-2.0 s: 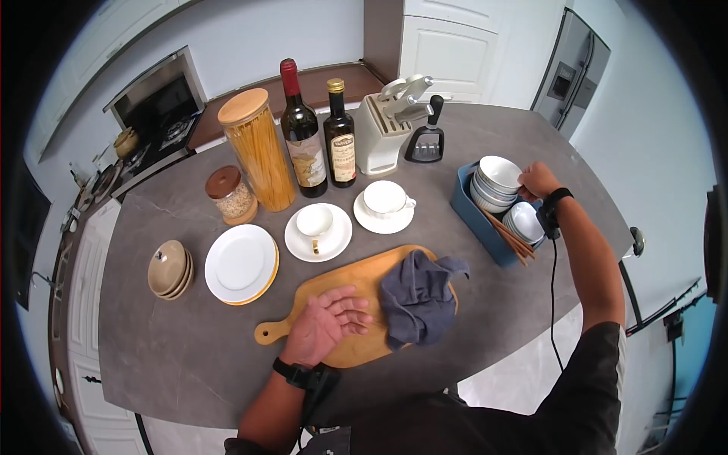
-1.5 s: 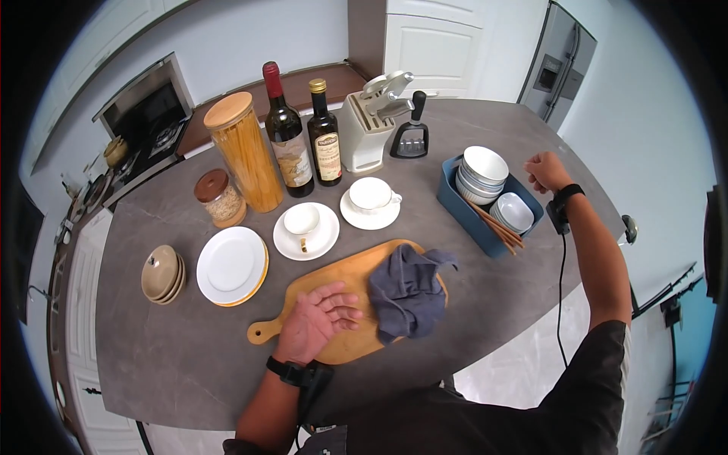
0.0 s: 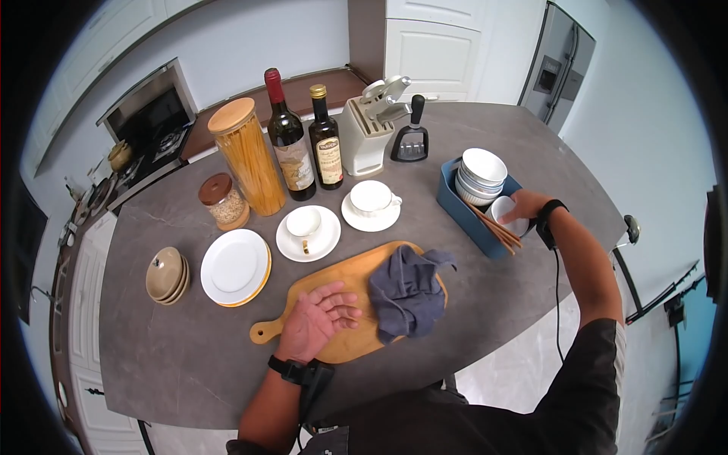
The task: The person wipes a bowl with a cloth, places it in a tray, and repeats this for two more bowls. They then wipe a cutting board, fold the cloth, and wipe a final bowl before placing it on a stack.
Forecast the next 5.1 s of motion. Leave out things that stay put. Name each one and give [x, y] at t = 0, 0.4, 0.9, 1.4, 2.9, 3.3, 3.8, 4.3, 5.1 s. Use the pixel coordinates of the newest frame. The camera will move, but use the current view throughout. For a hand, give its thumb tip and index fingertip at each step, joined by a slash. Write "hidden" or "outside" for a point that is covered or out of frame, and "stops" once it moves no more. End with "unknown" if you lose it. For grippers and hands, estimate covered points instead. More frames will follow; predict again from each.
gray-blue cloth: [408, 292] [408, 292] [408, 292] [408, 292] [408, 292] [408, 292] [408, 292] [396, 297] [355, 287]
small white square bowl: [508, 215] [507, 216] [508, 214] [511, 176] [431, 214] [431, 218] [374, 256] [323, 305] [324, 310]
stack of white square bowls: [505, 220] [504, 221] [504, 219] [499, 182] [426, 226] stops
right hand: [500, 223]/[508, 207] [498, 226]/[510, 208] [505, 216]/[510, 198] [508, 172]/[506, 164] [438, 222]/[447, 222] [449, 221]/[455, 213] [398, 252]/[400, 236] [394, 285]/[401, 263] [338, 331]/[316, 315]

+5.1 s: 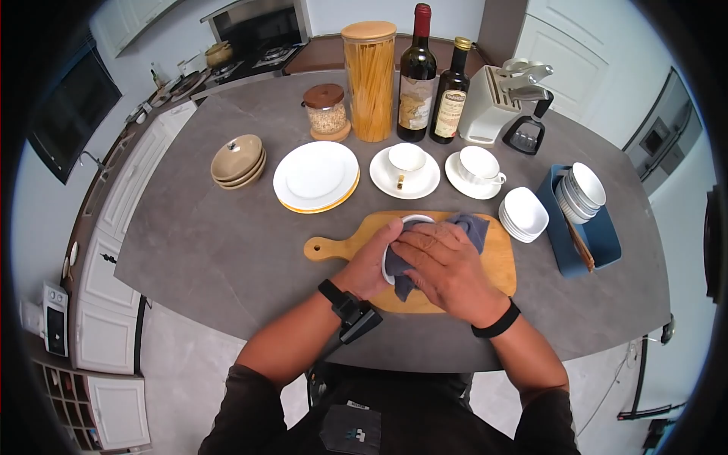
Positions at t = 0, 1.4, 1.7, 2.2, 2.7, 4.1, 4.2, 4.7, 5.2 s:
gray-blue cloth: [438, 241] [449, 228] [449, 241] [434, 269] [444, 284] [442, 254] [437, 258] [455, 261] [448, 264]
small white square bowl: [405, 247] [404, 243] [405, 239] [406, 232] [424, 246] [414, 206] [415, 206] [445, 245] [423, 220]
left hand: [391, 218]/[430, 222] [390, 207]/[427, 220] [400, 222]/[416, 210] [429, 261]/[408, 196] [408, 231]/[409, 217] [406, 225]/[409, 221] [408, 228]/[411, 225] [436, 271]/[436, 270] [408, 225]/[417, 228]
right hand: [412, 274]/[401, 246] [416, 282]/[403, 242] [421, 284]/[405, 254] [432, 225]/[419, 206] [447, 222]/[442, 203] [447, 231]/[443, 221] [438, 241]/[438, 226] [461, 228]/[466, 215] [459, 224]/[466, 205]

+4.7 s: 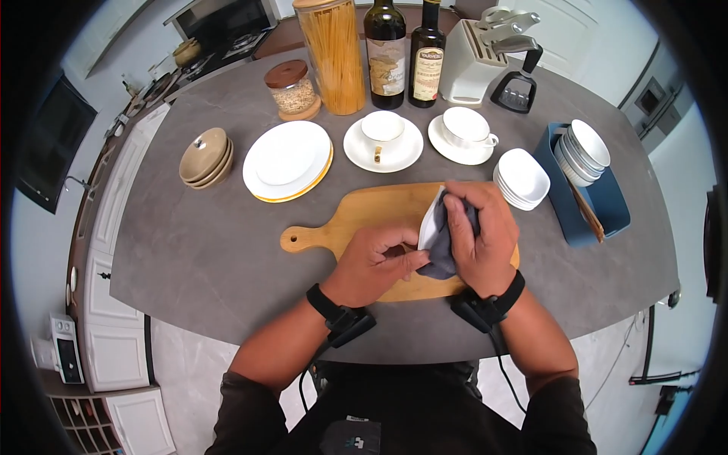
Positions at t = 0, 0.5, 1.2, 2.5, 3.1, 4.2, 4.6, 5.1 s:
small white square bowl: [433, 222] [406, 196] [405, 188] [620, 197] [594, 211] stops
small white square bowl: [523, 175] [523, 175] [523, 175] [523, 175] [523, 175] [517, 167] [377, 217] [375, 213]
left hand: [423, 256]/[424, 254] [384, 204]/[396, 207] [390, 218]/[397, 210] [411, 235]/[401, 230] [407, 232]/[400, 230] [402, 225]/[401, 225] [311, 189]/[409, 190] [346, 191]/[388, 180]
right hand: [448, 203]/[452, 187] [445, 197]/[453, 175] [445, 197]/[450, 180] [639, 201]/[638, 197] [620, 208]/[625, 207] [527, 201]/[528, 188] [401, 271]/[393, 257] [453, 235]/[453, 209]

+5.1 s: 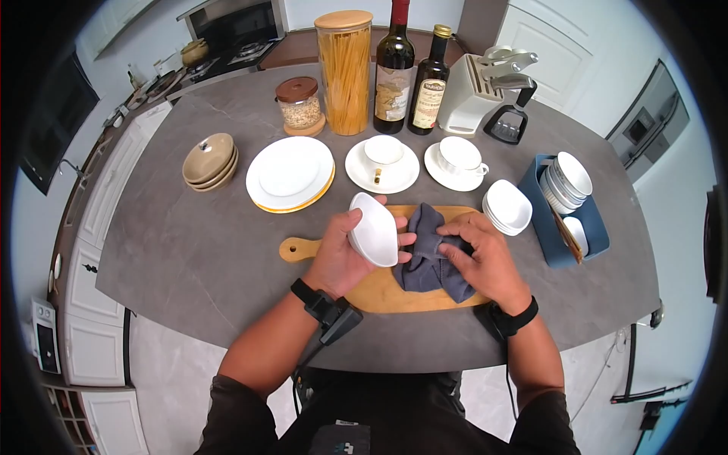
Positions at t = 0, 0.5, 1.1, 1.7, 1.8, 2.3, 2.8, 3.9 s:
gray-blue cloth: [432, 256] [464, 252] [443, 256] [416, 281] [415, 288] [411, 295] [413, 283] [414, 264]
small white square bowl: [373, 230] [377, 232] [374, 230] [390, 238] [392, 253] [388, 242] [392, 248] [385, 243]
left hand: [353, 206]/[389, 200] [359, 210]/[392, 202] [354, 206]/[389, 201] [381, 229]/[409, 217] [391, 238]/[415, 225] [391, 242]/[400, 214] [408, 253]/[410, 215] [403, 241]/[390, 215]
right hand: [444, 252]/[445, 229] [490, 206]/[483, 205] [458, 265]/[470, 249] [407, 280]/[409, 273] [403, 251]/[405, 244] [400, 286]/[389, 267] [423, 241]/[419, 232] [401, 269]/[415, 233]

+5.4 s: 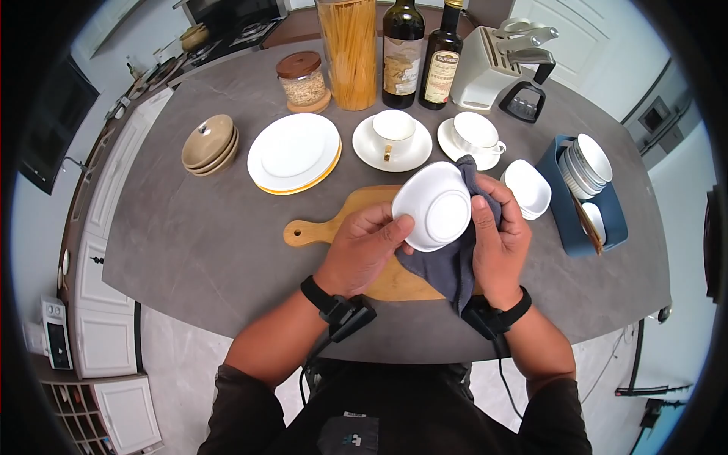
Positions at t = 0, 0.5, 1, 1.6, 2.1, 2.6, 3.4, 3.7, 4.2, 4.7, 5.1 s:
gray-blue cloth: [457, 256] [461, 212] [457, 256] [452, 266] [482, 281] [482, 281] [482, 281] [482, 281] [482, 281] [482, 281] [445, 261]
small white square bowl: [432, 206] [417, 190] [417, 193] [400, 173] [463, 268] [610, 224] [596, 223] stops
small white square bowl: [528, 187] [528, 187] [528, 187] [528, 187] [528, 187] [528, 187] [528, 187] [528, 187] [530, 190] [398, 228] [377, 208]
left hand: [403, 219]/[419, 214] [392, 203]/[407, 201] [406, 219]/[413, 213] [374, 197]/[386, 188] [408, 239]/[432, 228] [397, 218]/[419, 223] [391, 216]/[417, 221] [395, 219]/[419, 225] [393, 218]/[416, 223] [358, 220]/[413, 178] [336, 185]/[384, 165]
right hand: [477, 198]/[476, 183] [421, 257]/[410, 241] [430, 235]/[438, 220] [429, 247]/[434, 219] [504, 298]/[498, 283] [627, 239]/[628, 231] [609, 233]/[605, 226] [569, 218]/[570, 209] [537, 216]/[541, 209] [409, 284]/[408, 268] [460, 273]/[468, 255]

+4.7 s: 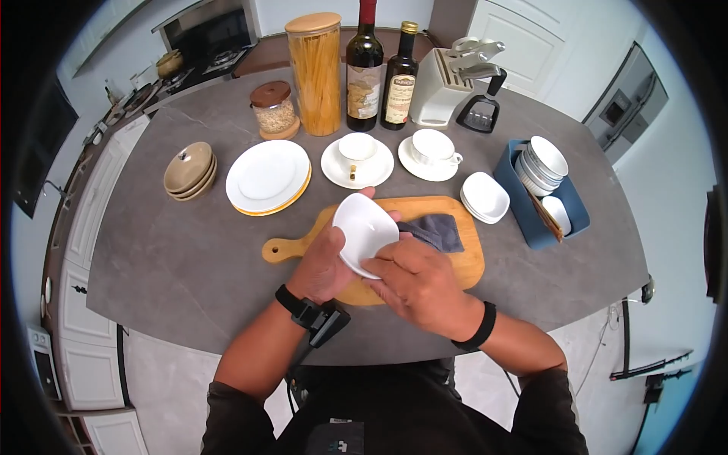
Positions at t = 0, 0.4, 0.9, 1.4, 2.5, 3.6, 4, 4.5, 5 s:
gray-blue cloth: [430, 234] [406, 253] [376, 252] [355, 267] [379, 256] [360, 237] [383, 217] [418, 214] [391, 217]
small white square bowl: [365, 234] [344, 219] [367, 226] [349, 222] [363, 230] [370, 217] [359, 224] [387, 223] [378, 243]
left hand: [329, 223]/[376, 190] [309, 197]/[350, 180] [366, 235]/[386, 207] [362, 231]/[361, 194] [365, 232]/[376, 197] [346, 224]/[387, 211] [347, 211]/[372, 198] [340, 203]/[377, 200] [372, 228]/[387, 225]
right hand: [379, 281]/[376, 265] [425, 270]/[430, 253] [377, 255]/[385, 239] [371, 283]/[357, 243] [399, 258]/[377, 230] [380, 267]/[366, 247] [384, 281]/[363, 257] [416, 224]/[420, 196] [401, 249]/[383, 213]

